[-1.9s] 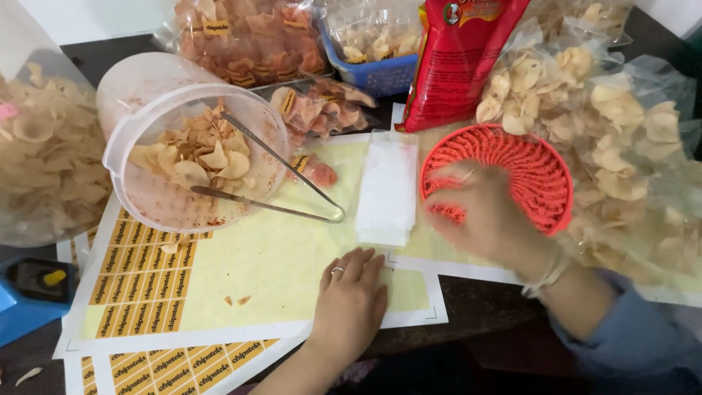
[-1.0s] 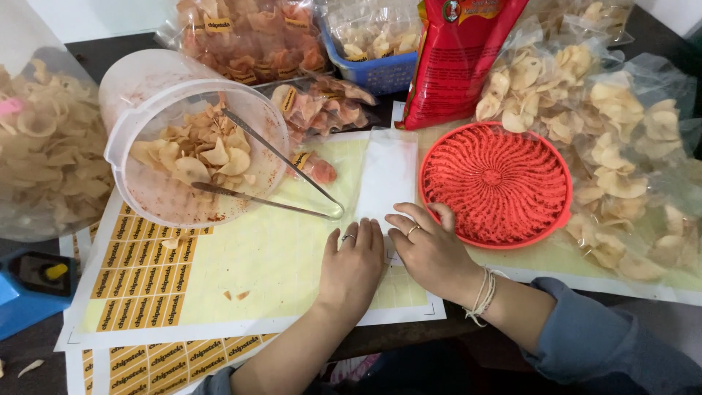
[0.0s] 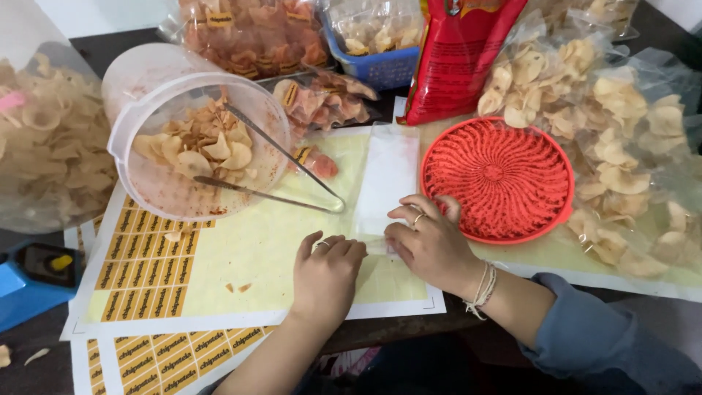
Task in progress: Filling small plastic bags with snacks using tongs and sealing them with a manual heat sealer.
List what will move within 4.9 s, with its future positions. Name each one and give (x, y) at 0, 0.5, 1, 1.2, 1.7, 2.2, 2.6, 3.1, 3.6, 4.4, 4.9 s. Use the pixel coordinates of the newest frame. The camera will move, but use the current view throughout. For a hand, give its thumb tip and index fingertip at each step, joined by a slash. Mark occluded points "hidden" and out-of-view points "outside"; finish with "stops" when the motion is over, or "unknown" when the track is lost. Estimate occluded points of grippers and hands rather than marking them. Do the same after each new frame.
small clear plastic bag: (373, 217) (339, 270) (266, 290) (224, 299) (188, 305) (82, 361) (57, 364) (152, 322) (144, 324) (162, 326) (168, 324)
left hand: (350, 255)/(355, 258) (312, 277)/(309, 283) (244, 303)/(241, 300) (204, 306)/(204, 295) (165, 308)/(167, 310) (146, 356)/(107, 340) (133, 392)/(115, 361) (192, 350)/(188, 338) (174, 329)/(170, 332) (184, 346)/(186, 325) (188, 340)/(188, 327)
right hand: (389, 240)/(392, 237) (384, 236)/(385, 233) (311, 265)/(315, 265) (271, 272)/(271, 273) (243, 280)/(237, 264) (141, 361)/(137, 341) (122, 361)/(142, 360) (199, 329)/(188, 351) (192, 333)/(178, 339) (205, 335)/(186, 340) (210, 326)/(188, 338)

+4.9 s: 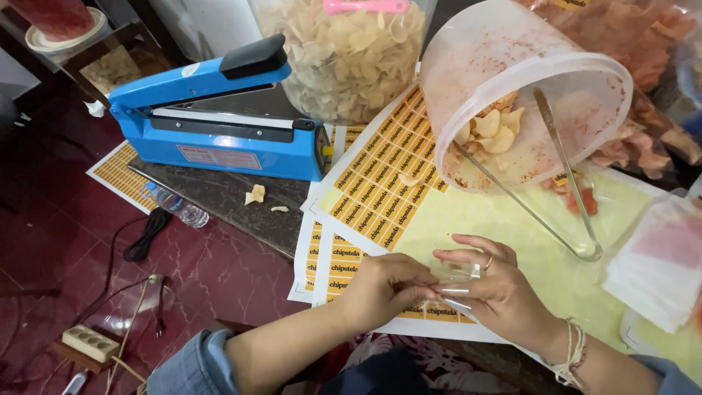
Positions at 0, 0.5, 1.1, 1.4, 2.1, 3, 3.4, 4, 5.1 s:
small clear plastic bag: (453, 281) (445, 271) (450, 267) (448, 266) (449, 276) (449, 275) (454, 254) (442, 239) (447, 248)
metal tongs: (545, 189) (545, 189) (542, 178) (538, 178) (547, 172) (555, 171) (584, 191) (604, 291) (614, 293)
pale snack chip: hidden hidden hidden hidden hidden (485, 122) (498, 132) (479, 222) (471, 238)
left hand: (436, 297)/(436, 284) (428, 273)/(427, 272) (425, 273)/(424, 270) (425, 273)/(424, 269) (427, 277)/(423, 273) (426, 276)/(423, 273) (413, 254)/(412, 249) (400, 237)/(400, 230) (409, 248)/(409, 241)
right hand: (446, 294)/(430, 294) (448, 291)/(441, 287) (544, 222)/(566, 175) (530, 223)/(578, 172) (557, 219)/(592, 187) (573, 205)/(583, 197) (614, 243)/(634, 222) (649, 347)/(644, 315) (663, 344)/(663, 310)

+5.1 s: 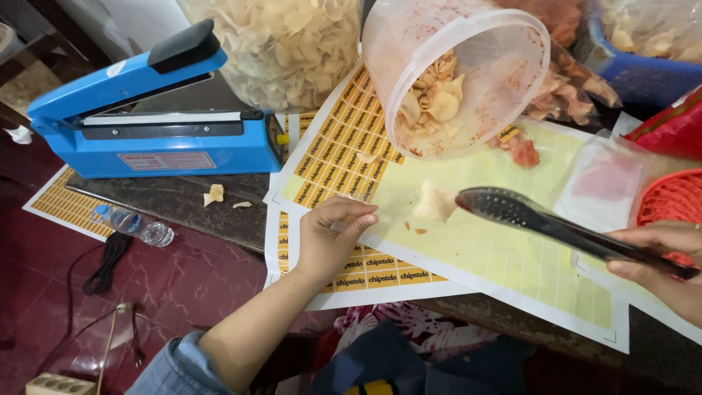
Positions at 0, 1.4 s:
metal tongs: (565, 230) (531, 224)
pale snack chip: (434, 203) (431, 177)
right hand: (608, 264)/(604, 235) (575, 256)/(563, 236)

